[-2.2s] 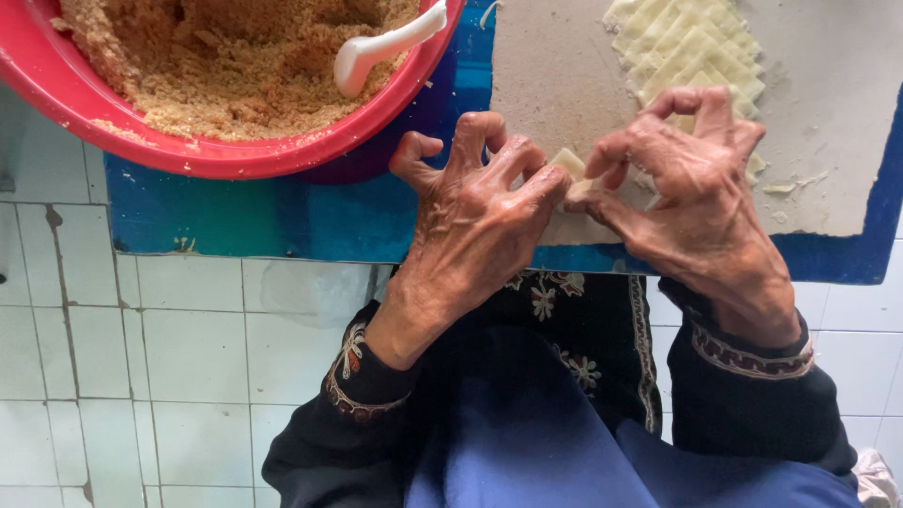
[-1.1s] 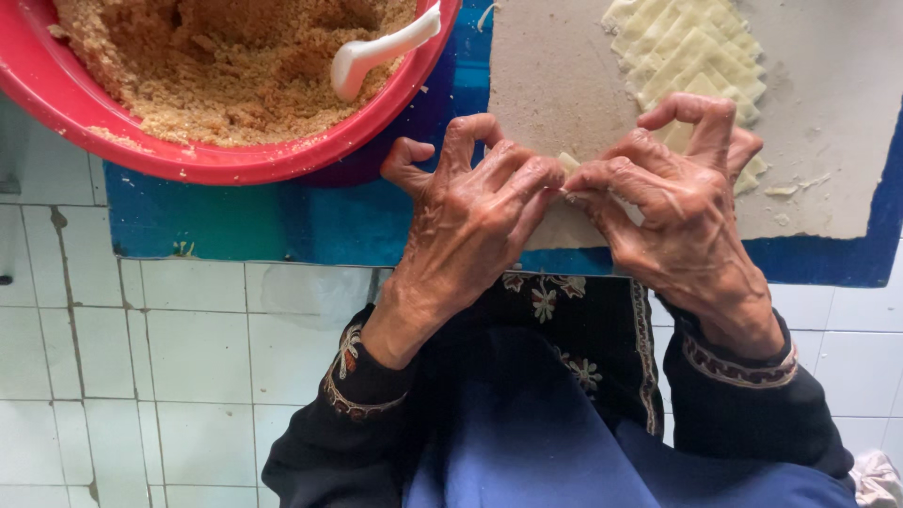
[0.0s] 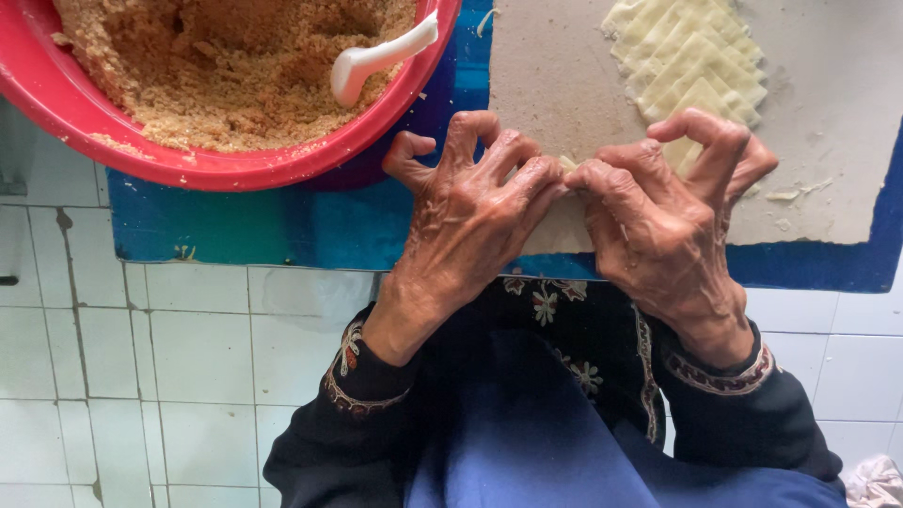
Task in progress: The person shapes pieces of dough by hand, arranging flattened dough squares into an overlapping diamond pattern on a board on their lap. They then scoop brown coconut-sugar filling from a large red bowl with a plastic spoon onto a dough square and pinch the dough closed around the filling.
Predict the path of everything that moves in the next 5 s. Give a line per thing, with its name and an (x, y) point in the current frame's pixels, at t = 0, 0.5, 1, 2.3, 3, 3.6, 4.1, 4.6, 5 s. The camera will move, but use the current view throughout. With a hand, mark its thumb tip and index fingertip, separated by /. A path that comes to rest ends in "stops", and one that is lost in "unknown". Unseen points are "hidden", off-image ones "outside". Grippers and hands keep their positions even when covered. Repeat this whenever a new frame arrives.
small rolled dough wrapper: (567, 171) (567, 169) (567, 170) (583, 138) (405, 163) stops
flat dough square: hidden hidden hidden (694, 175) (681, 188) (701, 172) (707, 102) (578, 190) (578, 190)
left hand: (559, 187)/(550, 177) (546, 190)/(550, 175) (537, 184)/(551, 169) (590, 190)/(567, 99) (405, 176)/(396, 139) (632, 219)/(668, 181) (599, 215)/(613, 163) (529, 213)/(541, 208) (532, 214)/(541, 203)
right hand: (579, 188)/(576, 179) (578, 201)/(581, 184) (581, 186)/(582, 177) (810, 212)/(832, 172) (686, 205)/(695, 204) (706, 189)/(721, 178) (713, 135)/(731, 128) (617, 158)/(626, 121) (415, 21)/outside

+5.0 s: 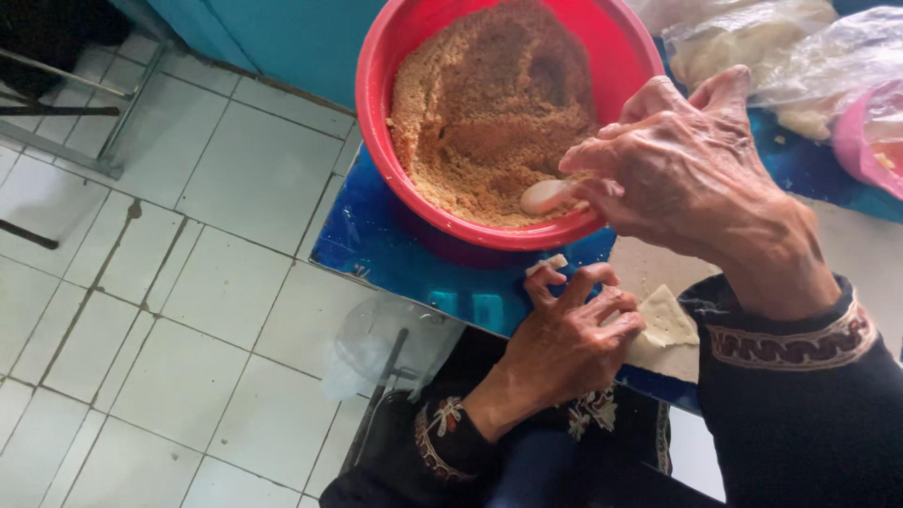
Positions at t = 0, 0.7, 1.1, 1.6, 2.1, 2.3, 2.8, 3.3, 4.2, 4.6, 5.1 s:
white plastic spoon: (556, 193) (534, 165) (535, 174) (709, 288) (672, 329) (671, 335) (707, 298) (531, 180) stops
left hand: (617, 335)/(629, 329) (628, 358)/(638, 338) (624, 356)/(638, 333) (619, 342)/(634, 336) (618, 342)/(638, 334) (618, 344)/(639, 336) (616, 342)/(643, 337) (610, 346)/(646, 338) (625, 349)/(662, 336) (631, 351)/(653, 335) (638, 350)/(643, 335)
right hand: (588, 186)/(583, 166) (547, 150)/(554, 155) (557, 161)/(556, 159) (729, 299)/(740, 279) (711, 347)/(721, 333) (718, 357)/(717, 340) (750, 320)/(753, 304) (684, 263)/(683, 240) (674, 339)/(693, 336) (669, 343)/(679, 333) (638, 370)/(664, 328)

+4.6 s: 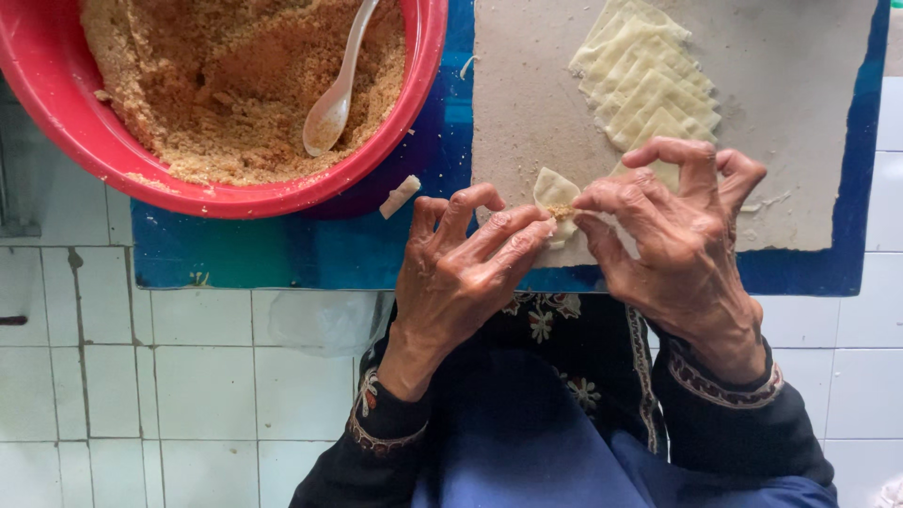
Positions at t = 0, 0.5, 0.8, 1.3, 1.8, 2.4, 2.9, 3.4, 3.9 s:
flat dough square: (557, 206) (552, 200) (549, 193) (550, 190) (549, 189) (549, 188) (550, 182) (545, 183) (549, 193)
left hand: (535, 245)/(548, 222) (545, 240)/(543, 223) (544, 238)/(542, 212) (535, 218)/(543, 196) (541, 225)/(544, 205) (546, 212)/(541, 201) (543, 207)/(540, 197) (532, 210)/(534, 200) (543, 219)/(546, 197)
right hand: (582, 217)/(584, 204) (557, 259)/(562, 207) (558, 227)/(557, 207) (563, 213)/(559, 191) (567, 214)/(565, 198) (568, 197)/(569, 183) (559, 210)/(556, 191) stops

